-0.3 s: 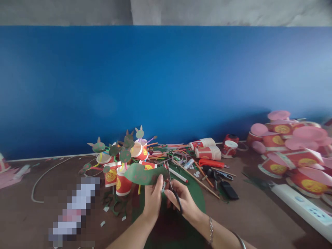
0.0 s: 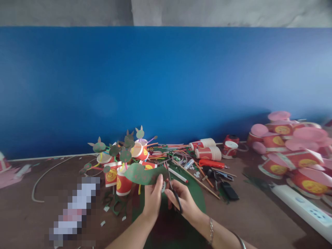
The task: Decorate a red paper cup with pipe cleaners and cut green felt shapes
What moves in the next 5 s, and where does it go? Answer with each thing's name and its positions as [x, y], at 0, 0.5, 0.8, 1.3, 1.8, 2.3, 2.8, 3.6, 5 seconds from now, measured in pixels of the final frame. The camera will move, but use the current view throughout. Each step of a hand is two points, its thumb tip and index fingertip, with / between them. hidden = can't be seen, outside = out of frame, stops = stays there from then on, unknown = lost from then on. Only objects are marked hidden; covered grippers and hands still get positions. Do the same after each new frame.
curved green felt piece: [145, 175] [146, 174] [145, 174] [147, 173] [147, 172] [148, 172] [148, 171] [152, 167] [164, 165]
black-handled scissors: [171, 185] [170, 185] [170, 186] [171, 186] [171, 185] [171, 185] [171, 185] [172, 185] [180, 178]
left hand: [162, 175]/[165, 177] [164, 176]/[165, 177] [164, 177]/[166, 179] [166, 177]/[166, 178] [165, 177]/[164, 176] [165, 177]/[165, 178] [165, 177]/[164, 177] [164, 176]/[165, 180] [171, 182]/[172, 177]
right hand: [165, 190]/[167, 194] [164, 191]/[166, 194] [164, 192]/[166, 195] [165, 192]/[166, 194] [164, 190]/[166, 194] [164, 191]/[165, 192] [164, 190]/[166, 193] [164, 191]/[167, 192] [174, 179]/[175, 182]

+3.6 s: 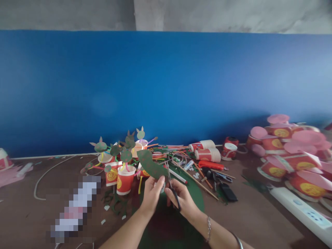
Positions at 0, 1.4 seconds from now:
curved green felt piece: [153, 167] [164, 166]
black-handled scissors: [171, 185] [179, 179]
left hand: [164, 177]/[165, 180] [170, 183]/[172, 177]
right hand: [164, 191]/[166, 192] [173, 180]/[175, 183]

